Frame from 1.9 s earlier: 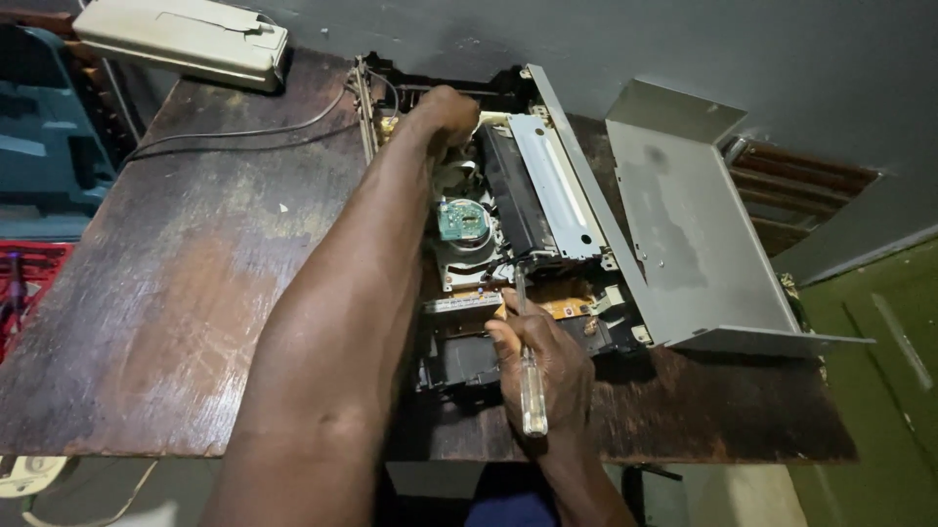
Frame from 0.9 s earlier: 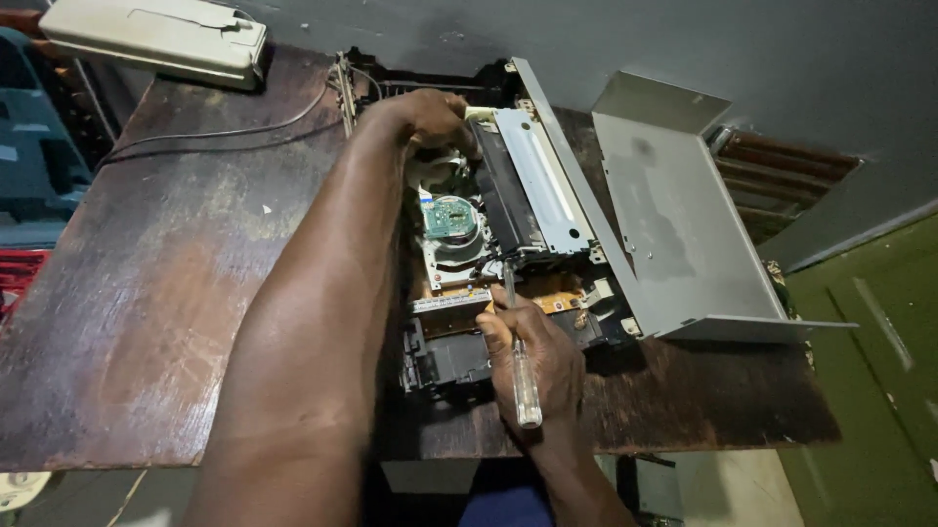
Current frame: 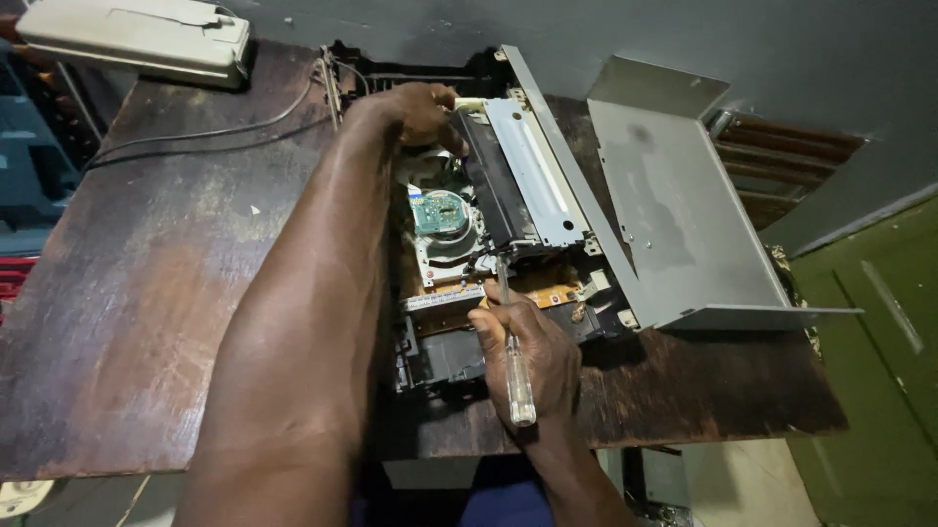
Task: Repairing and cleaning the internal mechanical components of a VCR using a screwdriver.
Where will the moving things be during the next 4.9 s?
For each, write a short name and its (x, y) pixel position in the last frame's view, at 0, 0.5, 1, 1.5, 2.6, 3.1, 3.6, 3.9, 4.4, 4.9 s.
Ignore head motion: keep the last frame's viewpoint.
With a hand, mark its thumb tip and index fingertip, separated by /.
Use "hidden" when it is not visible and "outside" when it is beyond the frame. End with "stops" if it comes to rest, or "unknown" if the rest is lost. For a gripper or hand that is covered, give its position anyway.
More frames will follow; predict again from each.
left hand: (462, 150)/(456, 107) (447, 134)/(459, 109) (452, 120)/(458, 127) (444, 101)/(448, 122) (419, 125)/(440, 132) (441, 112)/(453, 126) (447, 116)/(460, 127) (458, 138)/(470, 129) (457, 127)/(468, 102) (460, 133)/(470, 109)

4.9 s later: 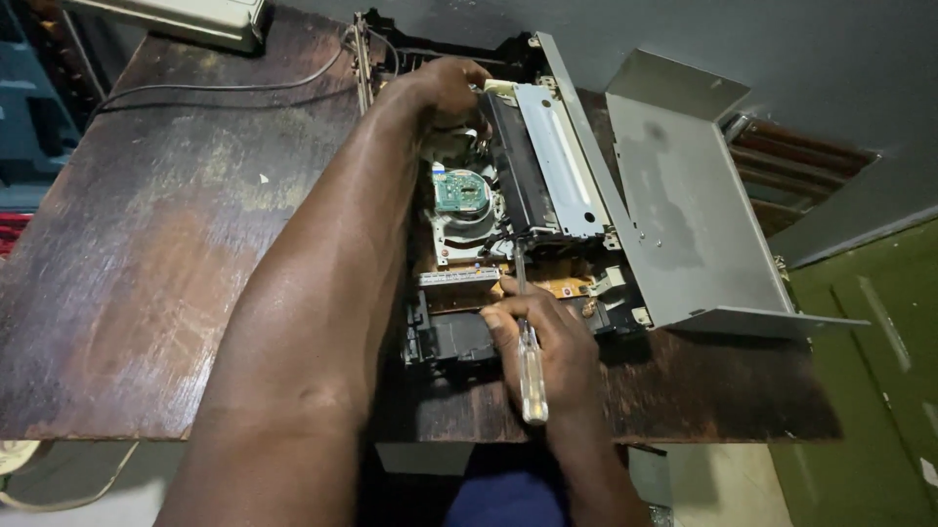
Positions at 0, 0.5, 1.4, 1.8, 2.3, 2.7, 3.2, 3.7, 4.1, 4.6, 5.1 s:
clear-handled screwdriver: (526, 337) (673, 354) (523, 321) (472, 339) stops
left hand: (480, 115)/(491, 91) (480, 121)/(489, 84) (487, 134)/(493, 88) (478, 112)/(499, 94) (489, 122)/(492, 84) (497, 124)/(493, 86) (493, 128)/(497, 94) (494, 127)/(489, 86) (498, 121)/(489, 84) (494, 123)/(487, 83) (500, 116)/(496, 93)
right hand: (490, 318)/(494, 312) (635, 313)/(627, 291) (525, 327)/(506, 312) (531, 304)/(516, 298) (504, 216)/(543, 159) (521, 196)/(539, 183) (500, 210)/(541, 156) (588, 205)/(579, 190) (581, 313)/(578, 293) (491, 366)/(481, 329) (481, 367)/(471, 335)

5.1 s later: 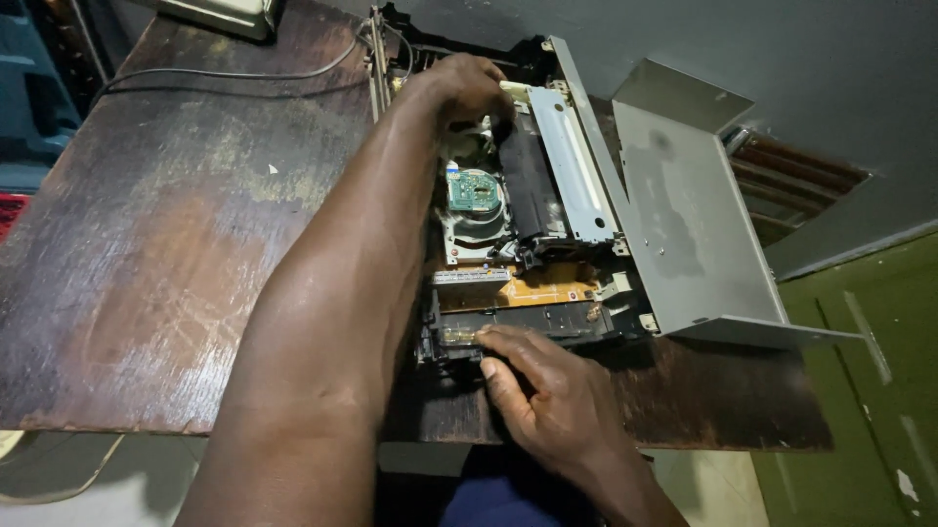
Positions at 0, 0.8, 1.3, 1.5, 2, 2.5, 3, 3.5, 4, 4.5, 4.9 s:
clear-handled screwdriver: (472, 337) (495, 341) (526, 336) (590, 302) (630, 300) (590, 309) (576, 322) (563, 327) (536, 331) (523, 333) (523, 334)
left hand: (511, 116)/(507, 93) (474, 94)/(492, 107) (491, 109)/(515, 80) (498, 109)/(519, 86) (492, 112)/(522, 87) (491, 109)/(520, 85) (510, 120)/(524, 88) (487, 111)/(521, 89) (487, 110)/(523, 88) (495, 111)/(522, 86) (496, 109)/(524, 86)
right hand: (489, 366)/(479, 334) (503, 338)/(484, 320) (550, 340)/(516, 329) (605, 323)/(580, 295) (632, 307)/(664, 290) (590, 312)/(607, 294) (566, 322)/(587, 279) (553, 322)/(550, 300) (514, 333)/(520, 316) (505, 330)/(506, 328) (507, 330)/(503, 327)

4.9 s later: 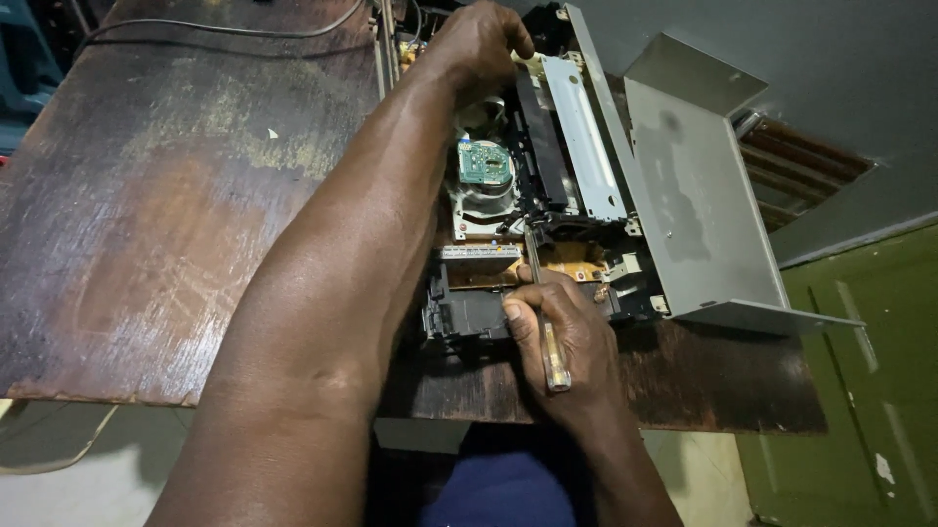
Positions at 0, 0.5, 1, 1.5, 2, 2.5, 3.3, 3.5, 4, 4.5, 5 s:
clear-handled screwdriver: (542, 310) (544, 309) (542, 314) (539, 311) (530, 310) (526, 310) (523, 310) (522, 308) (533, 320) (544, 308) (547, 307)
left hand: (506, 78)/(537, 55) (506, 78)/(537, 56) (517, 81)/(535, 50) (503, 77)/(537, 53) (511, 79)/(535, 51) (505, 77)/(537, 50) (509, 78)/(535, 50) (499, 80)/(535, 53) (510, 77)/(535, 51) (512, 79)/(534, 53) (503, 76)/(498, 80)
right hand: (514, 309)/(509, 305) (517, 303)/(512, 298) (514, 310)/(513, 306) (510, 307)/(509, 306) (499, 309)/(503, 303) (494, 308)/(500, 300) (491, 305)/(494, 301) (491, 303)/(494, 305) (502, 320)/(500, 300) (522, 319)/(510, 289) (527, 311)/(513, 282)

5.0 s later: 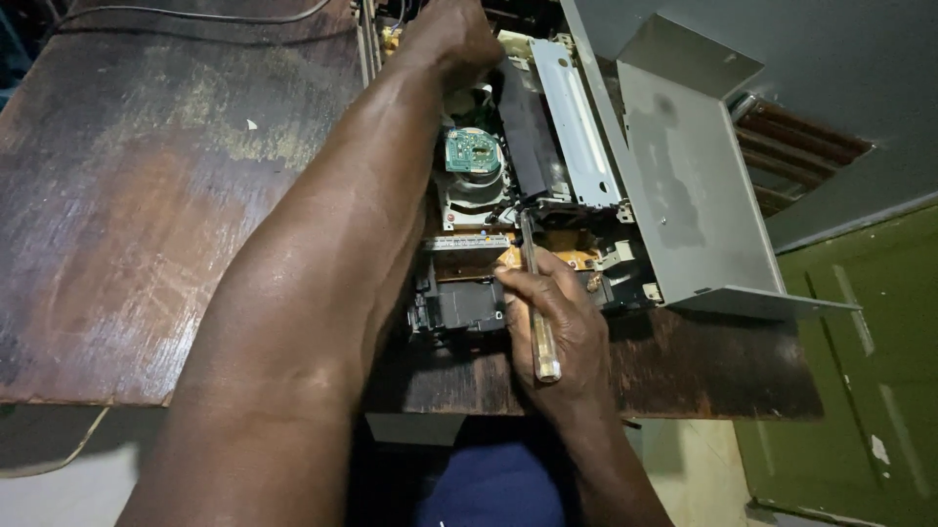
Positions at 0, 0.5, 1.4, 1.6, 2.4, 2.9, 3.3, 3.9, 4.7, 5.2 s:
left hand: (490, 61)/(484, 65) (505, 62)/(494, 37) (514, 32)/(498, 48) (513, 17)/(475, 40) (491, 17)/(484, 36) (461, 49)/(463, 47) (463, 31)/(478, 43) (477, 37)/(467, 56) (486, 44)/(479, 58) (472, 64)/(470, 71)
right hand: (516, 303)/(501, 274) (518, 304)/(501, 275) (513, 307)/(500, 276) (514, 308)/(499, 276) (515, 305)/(499, 276) (509, 301)/(496, 271) (511, 302)/(496, 272) (513, 298)/(501, 273) (514, 290)/(503, 259) (522, 286)/(509, 257)

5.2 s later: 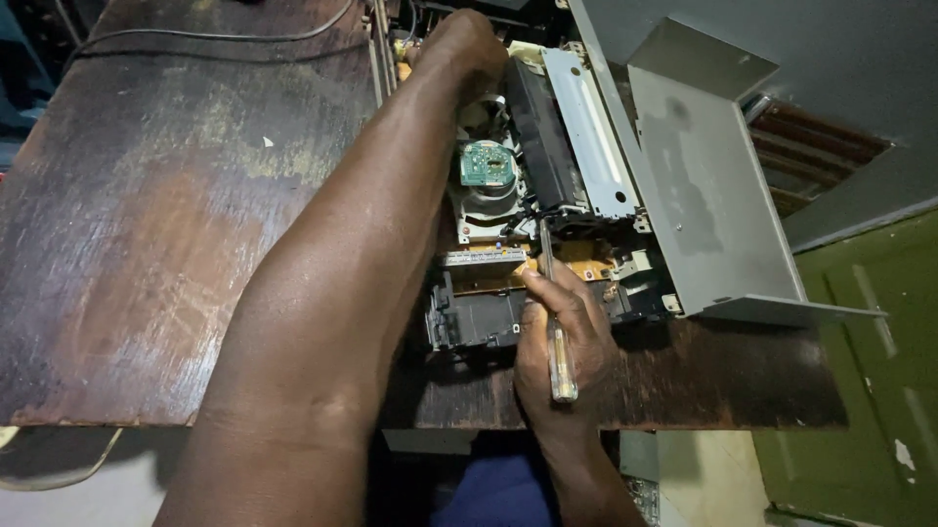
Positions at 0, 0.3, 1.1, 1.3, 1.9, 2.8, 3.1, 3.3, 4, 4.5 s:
left hand: (483, 76)/(481, 83) (495, 73)/(489, 75) (502, 73)/(496, 74) (506, 80)/(501, 83) (508, 87)/(491, 82) (499, 73)/(478, 85) (505, 74)/(489, 85) (507, 79)/(498, 86) (483, 80)/(482, 80) (494, 71)/(494, 78)

